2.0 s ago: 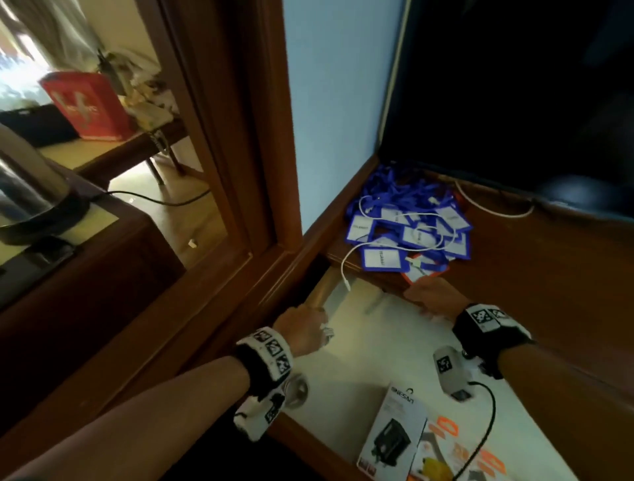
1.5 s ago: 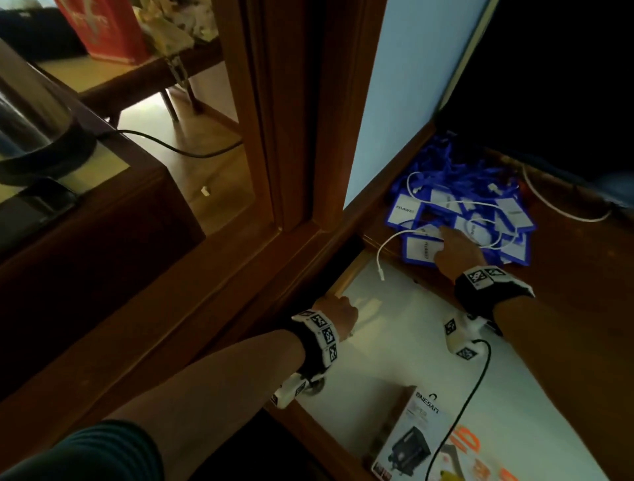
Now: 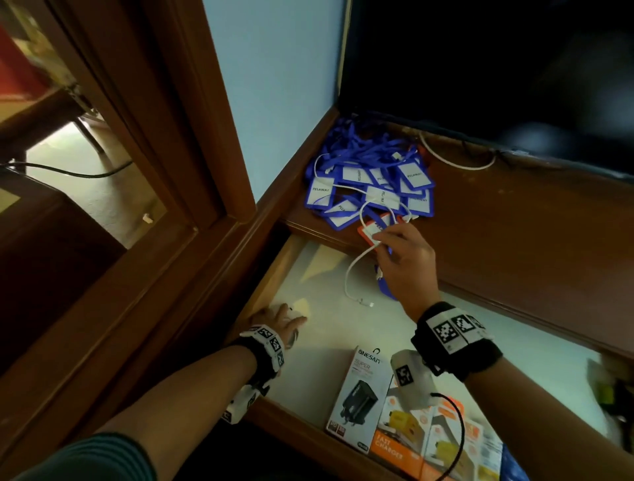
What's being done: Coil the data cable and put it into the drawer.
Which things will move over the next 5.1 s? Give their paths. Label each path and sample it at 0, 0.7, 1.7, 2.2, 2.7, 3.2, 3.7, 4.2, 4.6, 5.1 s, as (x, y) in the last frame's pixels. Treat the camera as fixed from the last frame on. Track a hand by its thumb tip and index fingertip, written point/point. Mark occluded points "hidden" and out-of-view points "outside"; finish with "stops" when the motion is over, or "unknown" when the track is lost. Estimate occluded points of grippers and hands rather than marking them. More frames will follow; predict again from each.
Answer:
white data cable: (371, 233) (404, 242) (503, 265) (587, 220) outside (607, 317) outside outside outside (565, 365)
small coiled white cable: (291, 327) hidden (276, 332) stops
left hand: (279, 360)/(301, 317) (373, 285)/(357, 237) (375, 187)/(372, 191) (573, 152)/(555, 144) outside (563, 286)/(559, 281) (493, 223)/(494, 223) (580, 270)/(594, 296) (566, 270)/(578, 303) (579, 292)/(600, 324)
right hand: (381, 247)/(375, 236) (449, 296)/(432, 295) outside (600, 314)/(594, 309) outside outside outside outside (630, 395)/outside (591, 382)/(593, 399)

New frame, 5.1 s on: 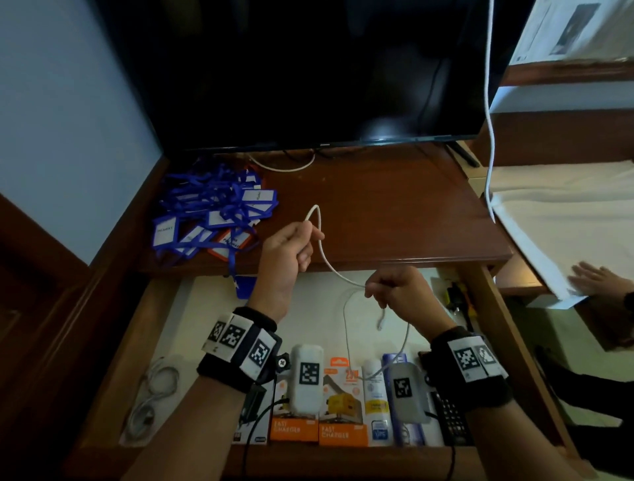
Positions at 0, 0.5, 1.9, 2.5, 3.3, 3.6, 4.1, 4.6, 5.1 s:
white data cable: (349, 283) (357, 254) (343, 251) (357, 267) (360, 282) (351, 262) (376, 300) (410, 321) (424, 295)
left hand: (305, 225)/(324, 241) (333, 234)/(346, 247) (343, 218)/(331, 233) (361, 239)/(345, 248) (311, 248)/(313, 273) (298, 239)/(307, 258) (367, 245)/(385, 278) (418, 273)/(418, 309) (415, 253)/(422, 292)
right hand: (370, 286)/(368, 297) (373, 241)/(375, 254) (353, 228)/(355, 235) (367, 246)/(378, 253) (397, 300)/(412, 306) (404, 307)/(424, 315) (394, 316)/(397, 327) (412, 286)/(433, 277) (431, 275)/(455, 299)

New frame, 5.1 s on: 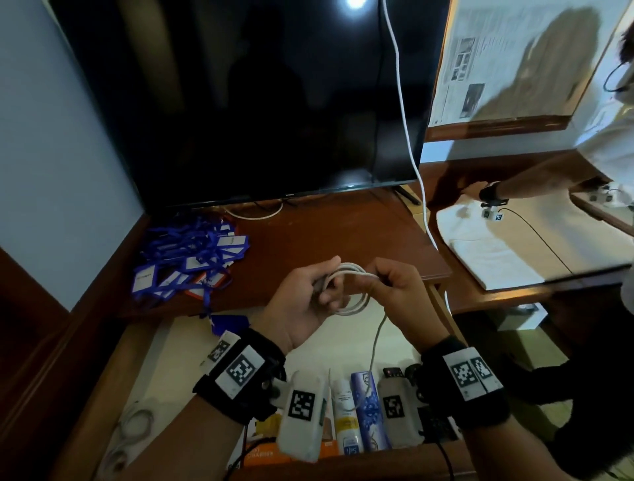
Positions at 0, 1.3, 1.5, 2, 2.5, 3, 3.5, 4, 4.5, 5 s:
white data cable: (347, 290) (325, 303) (322, 298) (318, 311) (269, 269) (274, 277) (296, 295) (285, 312) (267, 276) (254, 270)
left hand: (337, 259)/(341, 285) (319, 262)/(319, 294) (313, 260)/(301, 292) (316, 278)/(290, 306) (233, 254)/(226, 273) (245, 237)/(263, 252) (303, 266)/(318, 293) (296, 279)/(306, 309) (230, 252)/(235, 277) (232, 250)/(252, 269)
right hand: (353, 276)/(368, 289) (326, 274)/(329, 274) (328, 271)/(329, 296) (329, 284)/(329, 305) (355, 293)/(362, 297) (328, 309)/(333, 319) (319, 274)/(318, 283) (309, 271)/(313, 279) (335, 298)/(343, 306) (319, 319)/(328, 320)

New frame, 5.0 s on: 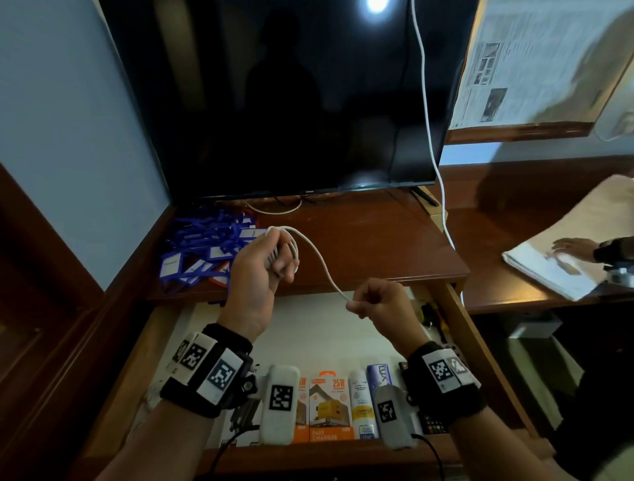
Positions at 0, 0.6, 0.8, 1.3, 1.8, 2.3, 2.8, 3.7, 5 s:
white data cable: (290, 253) (310, 291) (307, 310) (320, 330) (337, 313) (332, 306) (330, 323) (328, 308) (311, 290)
left hand: (273, 232)/(292, 249) (319, 271)/(329, 292) (323, 281)/(331, 306) (338, 292)/(336, 317) (347, 307)/(344, 279) (330, 295)/(334, 284) (332, 308)/(333, 311) (328, 299)/(330, 285) (305, 283)/(299, 271)
right hand: (346, 304)/(355, 305) (331, 287)/(334, 297) (328, 286)/(334, 286) (321, 321)/(333, 319) (341, 296)/(356, 310) (346, 293)/(348, 293) (355, 289)/(357, 290) (335, 306)/(334, 303) (334, 299)/(334, 301)

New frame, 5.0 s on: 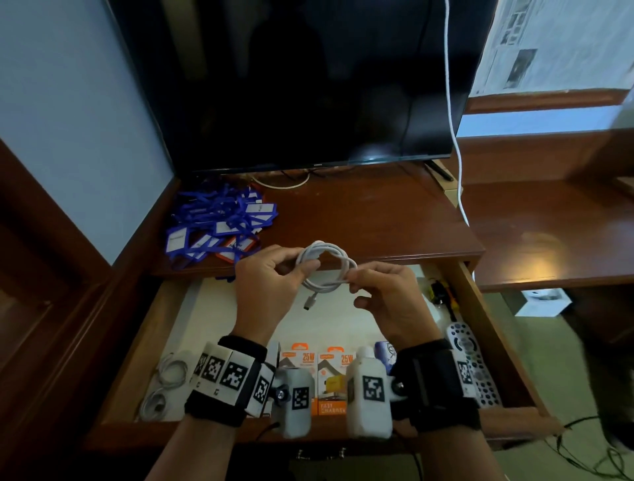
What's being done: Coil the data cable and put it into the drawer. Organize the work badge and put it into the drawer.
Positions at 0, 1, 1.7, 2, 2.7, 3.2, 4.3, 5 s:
white data cable: (323, 268) (329, 259) (332, 272) (319, 279) (295, 282) (291, 267) (255, 255) (189, 330)
left hand: (316, 260)/(310, 248) (323, 254)/(317, 251) (325, 266)/(326, 263) (312, 272)/(319, 267) (287, 279)/(284, 286) (286, 274)/(287, 267) (248, 277)/(249, 272) (185, 344)/(181, 347)
right hand: (347, 277)/(347, 280) (355, 266)/(353, 269) (342, 282)/(334, 276) (330, 289)/(324, 290) (317, 294)/(312, 293) (308, 286)/(305, 283) (281, 260)/(278, 262) (250, 253)/(249, 247)

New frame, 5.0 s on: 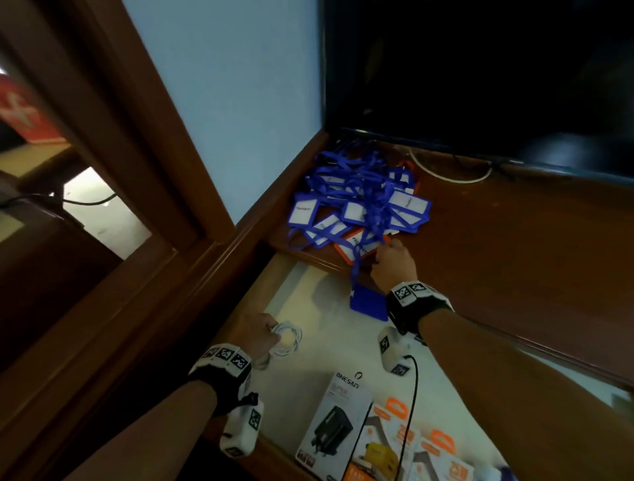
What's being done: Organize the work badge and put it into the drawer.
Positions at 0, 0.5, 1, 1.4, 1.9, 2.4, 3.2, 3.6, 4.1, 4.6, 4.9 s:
white data cable: (285, 338) (286, 323) (291, 319) (291, 322) (279, 325) (278, 327) (274, 331) (272, 333) (272, 333) (272, 333) hidden
blue work badge with lanyard: (369, 303) (359, 299) (367, 300) (351, 312) (360, 324) (386, 301) (521, 378) (630, 429) (451, 434) (393, 407) (392, 333)
left hand: (277, 338)/(272, 342) (280, 320)/(280, 323) (282, 317)/(299, 305) (282, 329)/(304, 323) (263, 356)/(294, 351) (261, 360)/(283, 342) (424, 259)/(411, 261) (377, 238)/(371, 246) (461, 388)/(455, 408) (417, 378)/(424, 366) (404, 288)/(419, 279)
right hand: (379, 263)/(379, 253) (360, 304)/(360, 295) (358, 303)/(373, 300) (351, 314)/(348, 321) (363, 306)/(359, 305) (396, 282)/(395, 281) (534, 355)/(551, 359) outside (473, 418)/(478, 416) (422, 367)/(442, 349) (419, 296)/(418, 298)

